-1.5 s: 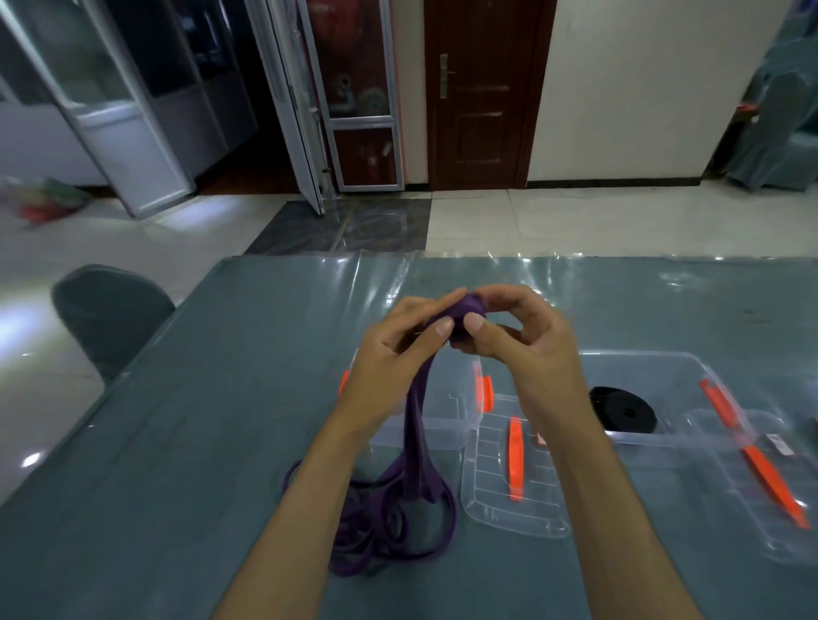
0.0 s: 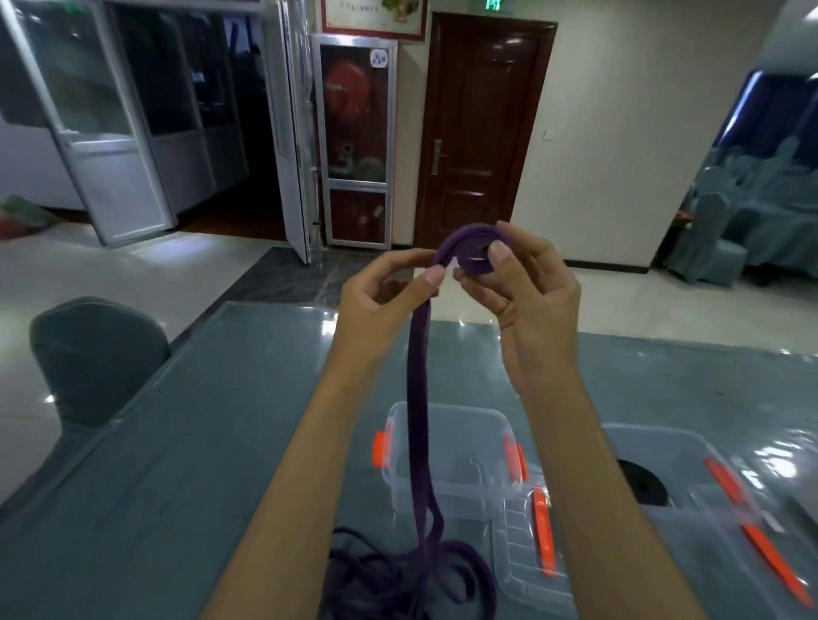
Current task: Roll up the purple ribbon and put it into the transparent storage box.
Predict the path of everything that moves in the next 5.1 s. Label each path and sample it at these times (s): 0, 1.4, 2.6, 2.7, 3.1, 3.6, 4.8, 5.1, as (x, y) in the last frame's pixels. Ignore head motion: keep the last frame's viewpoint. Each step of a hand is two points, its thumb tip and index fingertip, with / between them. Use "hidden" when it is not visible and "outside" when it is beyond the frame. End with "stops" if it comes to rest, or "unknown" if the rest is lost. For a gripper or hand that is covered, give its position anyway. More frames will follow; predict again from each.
purple ribbon: (470, 251) (514, 407) (544, 433) (551, 428) (538, 422) (538, 420) (557, 445) (562, 427)
left hand: (438, 268)/(434, 250) (515, 407)/(501, 390) (534, 430)/(525, 407) (539, 432)/(533, 405) (530, 422)/(525, 395) (528, 419)/(519, 397) (541, 445)/(536, 415) (541, 433)/(540, 396)
right hand: (493, 248)/(496, 229) (521, 409)/(538, 404) (558, 431)/(568, 421) (566, 430)/(574, 421) (553, 424)/(558, 420) (540, 418)/(551, 399) (570, 440)/(582, 435) (579, 427)/(593, 418)

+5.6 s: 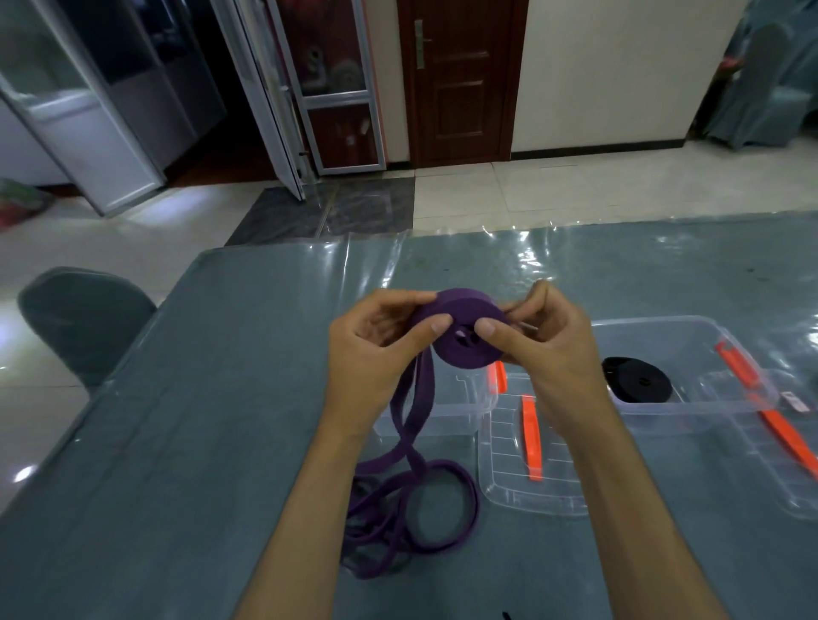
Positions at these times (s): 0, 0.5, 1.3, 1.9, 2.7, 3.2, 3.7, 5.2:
purple ribbon: (463, 329) (471, 334) (461, 360) (420, 331) (447, 248) (442, 276) (436, 296) (441, 342)
left hand: (443, 319)/(433, 288) (451, 336)/(447, 303) (448, 362)/(444, 321) (409, 311)/(385, 256) (403, 222)/(408, 190) (406, 261)/(406, 219) (414, 289)/(395, 248) (424, 325)/(427, 292)
right hand: (481, 324)/(510, 317) (482, 328)/(499, 307) (479, 338)/(486, 317) (436, 326)/(454, 268) (452, 243)/(479, 178) (469, 250)/(477, 205) (467, 286)/(474, 252) (451, 344)/(475, 308)

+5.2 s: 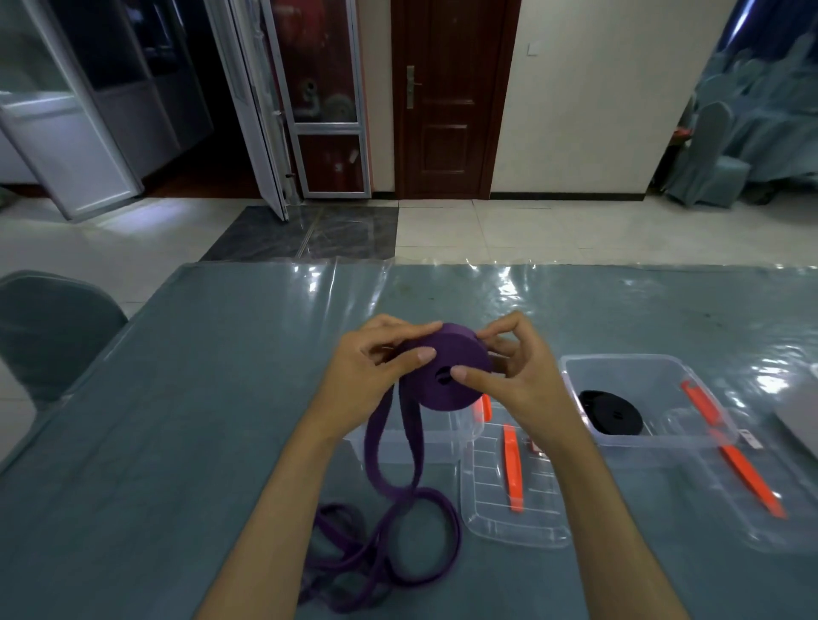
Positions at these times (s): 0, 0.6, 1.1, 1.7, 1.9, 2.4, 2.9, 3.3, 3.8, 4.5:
purple ribbon: (446, 367) (467, 373) (465, 395) (486, 381) (489, 377) (517, 388) (498, 411) (491, 417) (479, 430) (474, 418)
left hand: (432, 350)/(435, 318) (440, 359)/(446, 331) (448, 376)/(445, 347) (407, 443)/(389, 431) (406, 449)/(394, 445) (360, 437)/(358, 419) (380, 398)/(385, 365) (466, 410)/(467, 388) (465, 419)/(462, 398) (449, 392)/(443, 374)
right hand: (456, 369)/(478, 336) (475, 381)/(489, 333) (484, 372)/(472, 343) (514, 354)/(509, 331) (519, 356)/(515, 333) (544, 362)/(544, 341) (516, 384)/(504, 360) (505, 400)/(494, 378) (485, 412)/(480, 387) (486, 414)/(492, 357)

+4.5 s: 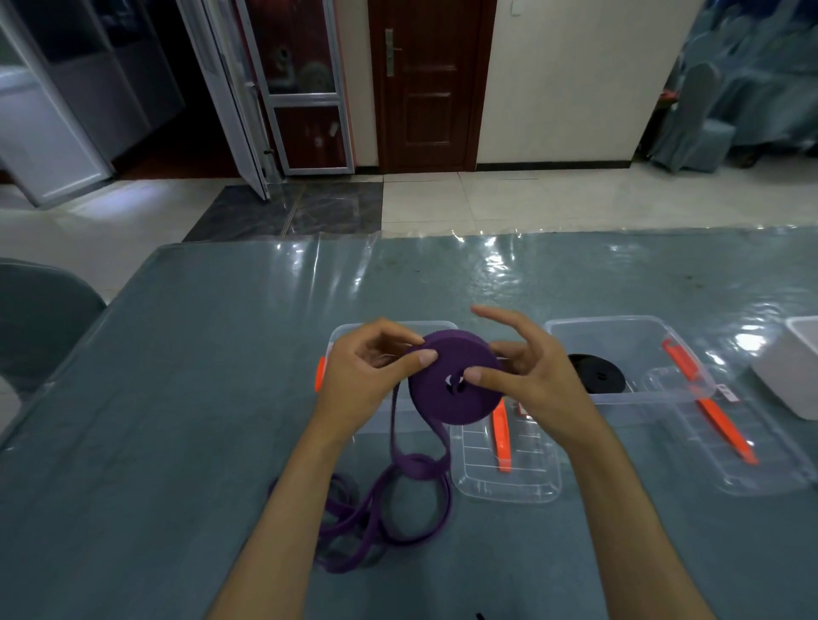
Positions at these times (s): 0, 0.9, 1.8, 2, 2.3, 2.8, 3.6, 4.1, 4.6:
purple ribbon: (455, 378) (476, 377) (477, 379) (470, 376) (449, 363) (406, 351) (396, 389) stops
purple ribbon: (368, 514) (368, 514) (368, 514) (368, 514) (368, 514) (368, 514) (368, 514) (368, 514) (349, 516)
left hand: (429, 354)/(423, 336) (444, 362)/(446, 338) (437, 374)/(434, 360) (429, 368)/(418, 353) (423, 373)/(409, 353) (384, 351)/(374, 344) (382, 392)/(377, 385) (379, 375)/(394, 361) (373, 516)/(371, 491)
right hand: (467, 374)/(472, 318) (482, 378)/(498, 338) (477, 382)/(498, 339) (468, 376)/(496, 340) (452, 362)/(482, 339) (434, 362)/(431, 344) (412, 386)/(413, 390) (420, 369)/(411, 359) (435, 501)/(449, 494)

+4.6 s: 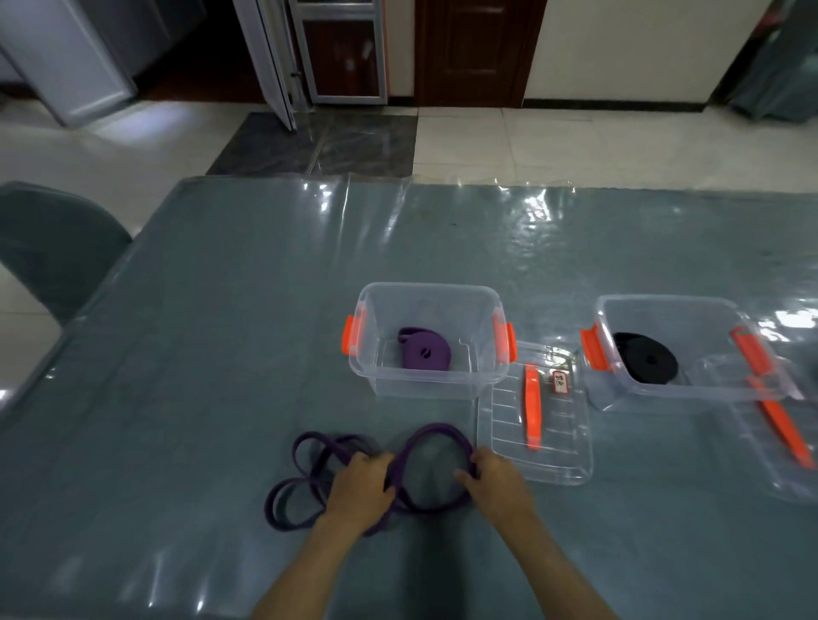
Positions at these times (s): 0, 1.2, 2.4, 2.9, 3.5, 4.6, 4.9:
purple ribbon: (371, 476) (386, 475) (333, 453) (356, 485) (356, 466) (342, 438) (351, 442)
left hand: (397, 483)/(395, 456) (346, 425)/(355, 411) (197, 413)/(193, 397) (259, 432)/(252, 405) (280, 398)/(259, 403) (260, 330)/(255, 346) (330, 362)/(324, 366)
right hand: (460, 473)/(474, 468) (466, 464)/(470, 452) (499, 359)/(484, 364) (418, 457)/(415, 441) (402, 500)/(401, 483) (350, 397)/(361, 358) (343, 406)/(348, 362)

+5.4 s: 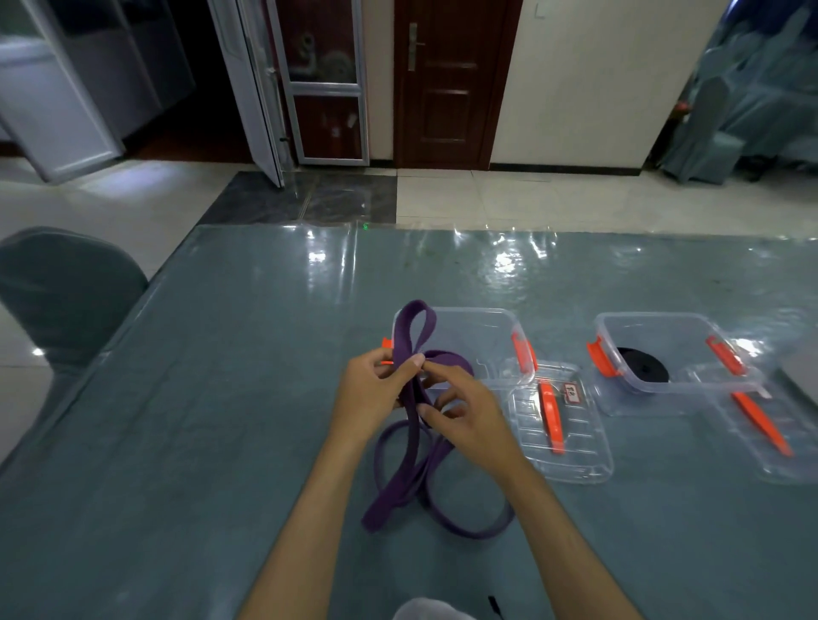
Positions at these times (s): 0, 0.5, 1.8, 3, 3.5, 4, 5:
purple ribbon: (419, 428) (429, 419) (426, 425) (444, 407) (449, 396) (456, 391) (457, 407)
left hand: (420, 358)/(417, 364) (422, 356)/(433, 357) (430, 367)/(423, 335) (450, 323)/(441, 302) (442, 305)/(438, 282) (458, 291)/(453, 294) (439, 301)/(440, 292)
right hand: (422, 403)/(418, 362) (443, 336)/(440, 326) (456, 322)/(459, 306) (453, 321)/(443, 318) (454, 300)/(455, 287) (474, 284)/(478, 279) (452, 317)/(464, 316)

